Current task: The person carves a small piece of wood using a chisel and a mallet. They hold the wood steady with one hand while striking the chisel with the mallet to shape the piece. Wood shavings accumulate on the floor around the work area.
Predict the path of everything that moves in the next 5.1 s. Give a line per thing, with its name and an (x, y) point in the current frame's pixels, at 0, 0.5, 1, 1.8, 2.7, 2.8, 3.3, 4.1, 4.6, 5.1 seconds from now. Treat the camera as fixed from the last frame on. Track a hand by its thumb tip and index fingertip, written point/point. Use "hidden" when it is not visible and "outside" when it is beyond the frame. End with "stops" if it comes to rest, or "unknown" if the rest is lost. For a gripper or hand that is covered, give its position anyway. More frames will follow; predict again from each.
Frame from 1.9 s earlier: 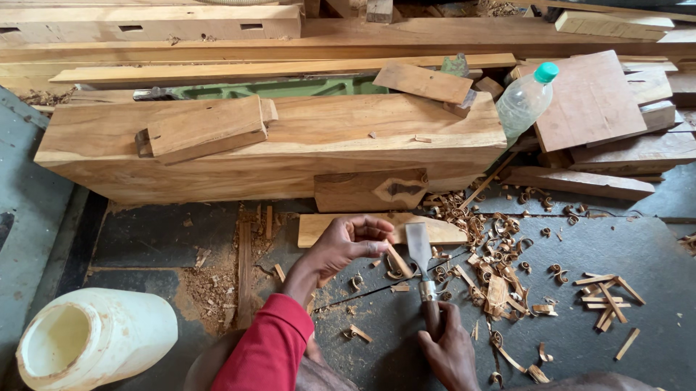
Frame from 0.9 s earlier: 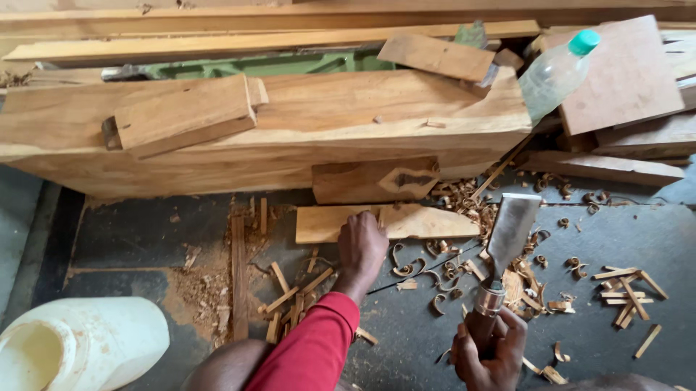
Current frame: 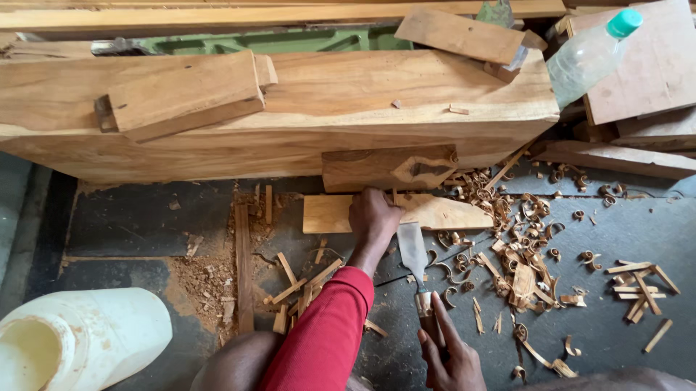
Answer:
wide chisel with wooden handle: (422, 291) (422, 291) (431, 291) (419, 293) (413, 292) (413, 290) (411, 257) (436, 288) (417, 293) (415, 293)
left hand: (401, 211)/(390, 211) (404, 209)/(393, 209) (397, 211)/(387, 214) (397, 208)/(387, 209) (402, 208)/(390, 205) (412, 229)/(387, 212) (406, 233)/(374, 216) (391, 207)/(381, 206) (402, 209)/(387, 207) (414, 252)/(370, 207)
right hand: (421, 334)/(438, 295) (421, 333)/(438, 291) (431, 328)/(448, 294) (422, 333)/(432, 295) (411, 330)/(428, 290) (412, 327)/(428, 288) (407, 297)/(426, 259) (433, 326)/(453, 290) (418, 331)/(432, 291) (413, 327)/(431, 285)

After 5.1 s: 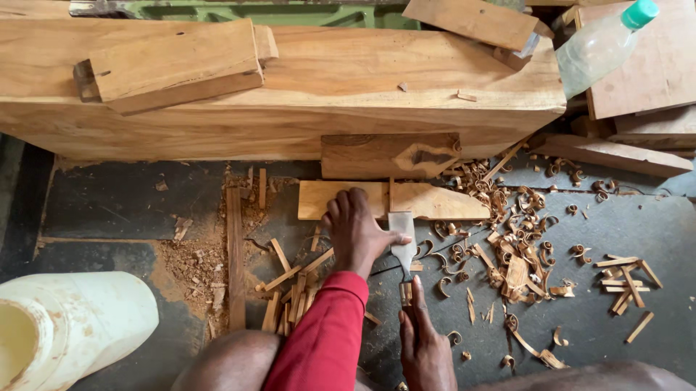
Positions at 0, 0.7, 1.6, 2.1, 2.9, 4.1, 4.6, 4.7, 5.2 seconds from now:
wide chisel with wooden handle: (407, 280) (395, 230) (433, 273) (410, 275) (401, 252) (407, 278) (406, 276) (401, 261) (395, 237)
left hand: (406, 240)/(362, 192) (394, 191)/(362, 184) (388, 190)/(379, 192) (387, 188)/(378, 191) (402, 211)/(332, 174) (393, 195)/(375, 195) (403, 231)/(352, 188) (399, 224)/(346, 185) (394, 193)/(346, 178)
right hand: (404, 314)/(422, 273) (392, 263)/(410, 228) (427, 308)/(446, 275) (409, 312)/(424, 271) (399, 282)/(417, 247) (406, 314)/(421, 275) (403, 309)/(419, 270) (399, 298)/(414, 261) (392, 268)/(410, 232)

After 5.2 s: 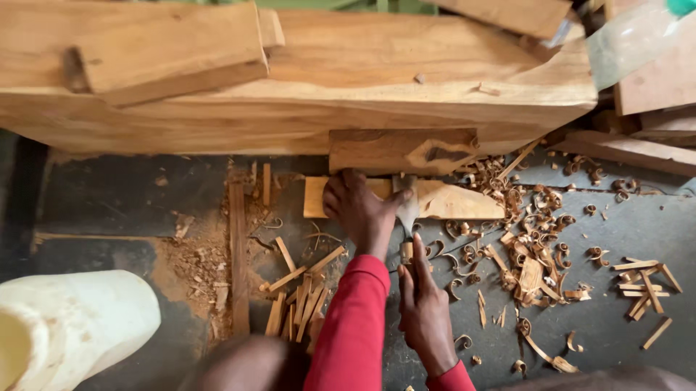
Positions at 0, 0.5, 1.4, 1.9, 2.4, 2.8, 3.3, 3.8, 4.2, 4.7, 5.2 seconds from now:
wide chisel with wooden handle: (408, 239) (492, 281) (456, 261) (456, 261) (456, 261) (456, 261) (456, 261) (450, 273) (463, 261) (487, 263) (452, 275)
small wooden peg: (398, 188) (394, 187) (485, 271) (519, 296) (487, 296) (512, 262) (540, 224) stops
small wooden peg: hidden hidden hidden hidden hidden hidden hidden (385, 241) (397, 196) (402, 198) (396, 195)
left hand: (407, 194)/(357, 178) (402, 197)/(387, 187) (512, 286)/(506, 267) (502, 288)/(494, 258) (512, 316)/(505, 300) (447, 250)/(423, 222) (329, 258)/(327, 250) (382, 219)/(380, 216) (393, 213)/(388, 212) (399, 199)/(391, 182) (398, 194)/(392, 195)
right hand: (404, 271)/(423, 234) (483, 314)/(503, 284) (514, 328)/(559, 252) (568, 327)/(557, 266) (501, 338)/(523, 271) (505, 302)/(590, 246) (435, 327)/(450, 283) (439, 320)/(458, 278) (452, 313)/(471, 276) (469, 318)/(495, 276) (448, 333)/(470, 285)

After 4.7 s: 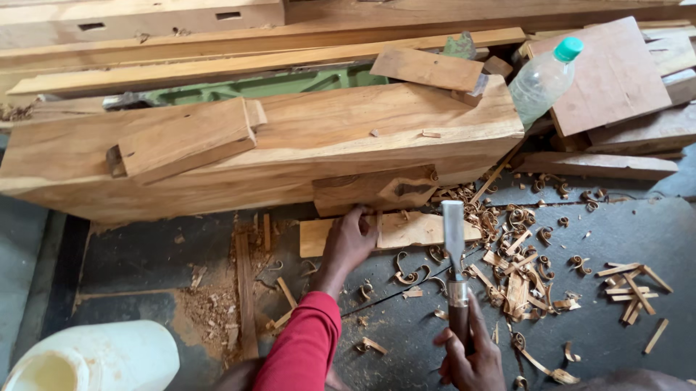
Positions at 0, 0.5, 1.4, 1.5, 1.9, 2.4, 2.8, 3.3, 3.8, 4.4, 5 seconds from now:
wide chisel with wooden handle: (458, 280) (432, 295) (437, 290) (437, 289) (437, 289) (430, 290) (422, 293) (435, 290) (432, 291) (412, 302) (405, 304)
small wooden peg: (378, 229) (373, 226) (385, 216) (392, 217) (387, 221) (379, 225) (379, 222) (399, 226) (390, 208) (379, 221) (376, 220)
left hand: (375, 230)/(368, 216) (376, 225)/(372, 227) (387, 230)/(383, 215) (388, 225)/(384, 217) (379, 224)/(380, 216) (375, 231)/(369, 229) (382, 228)/(371, 224) (403, 227)/(398, 219) (389, 225)/(382, 218) (382, 224)/(373, 220) (380, 224)/(375, 216)
right hand: (450, 335)/(472, 292) (437, 352)/(453, 304) (436, 343)/(454, 299) (435, 342)/(452, 298) (433, 342)/(452, 298) (431, 345)/(445, 298) (430, 349)/(439, 298) (436, 345)/(453, 298) (437, 348)/(449, 299) (422, 357)/(427, 306) (409, 346)/(417, 307)

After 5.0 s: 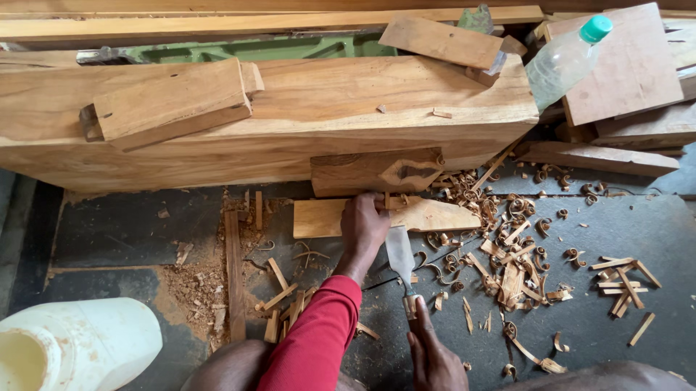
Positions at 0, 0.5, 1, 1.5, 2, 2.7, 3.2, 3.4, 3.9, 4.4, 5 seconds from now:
wide chisel with wooden handle: (410, 293) (412, 284) (403, 247) (439, 281) (404, 288) (401, 294) (391, 251) (391, 251) (430, 294) (413, 291) (409, 290)
left hand: (387, 211)/(382, 202) (401, 254)/(356, 192) (393, 207)/(348, 192) (382, 203)/(370, 206) (384, 206)/(370, 206) (395, 256)/(336, 201) (391, 213)/(348, 199) (384, 205)/(348, 200) (388, 209)/(371, 208) stops
right hand: (410, 336)/(420, 297) (410, 323)/(424, 285) (404, 283)/(422, 249) (434, 332)/(455, 297) (406, 334)/(416, 294) (403, 337)/(415, 294) (391, 290)/(406, 252) (392, 286)/(410, 250) (428, 339)/(445, 300) (415, 337)/(426, 296) (412, 334)/(421, 296)

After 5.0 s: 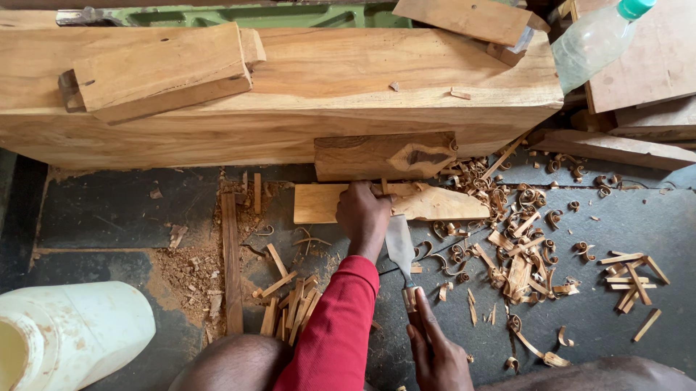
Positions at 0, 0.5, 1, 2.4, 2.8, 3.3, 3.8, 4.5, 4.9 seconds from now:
wide chisel with wooden handle: (409, 285) (412, 289) (398, 242) (410, 281) (404, 270) (393, 237) (472, 264) (431, 277) (409, 282)
left hand: (395, 197)/(377, 199) (407, 246)/(343, 192) (401, 195)/(323, 171) (390, 187)/(324, 175) (402, 222)/(334, 176) (395, 183)/(336, 172) (379, 187)/(355, 179) (380, 194)/(374, 190) (377, 195)/(370, 194)
right hand: (411, 330)/(422, 291) (413, 328)/(425, 285) (398, 287)/(410, 246) (410, 326)/(422, 283) (404, 311)/(419, 270) (387, 269)/(407, 236) (449, 311)/(486, 277) (429, 321)/(448, 283) (410, 326)/(421, 285)

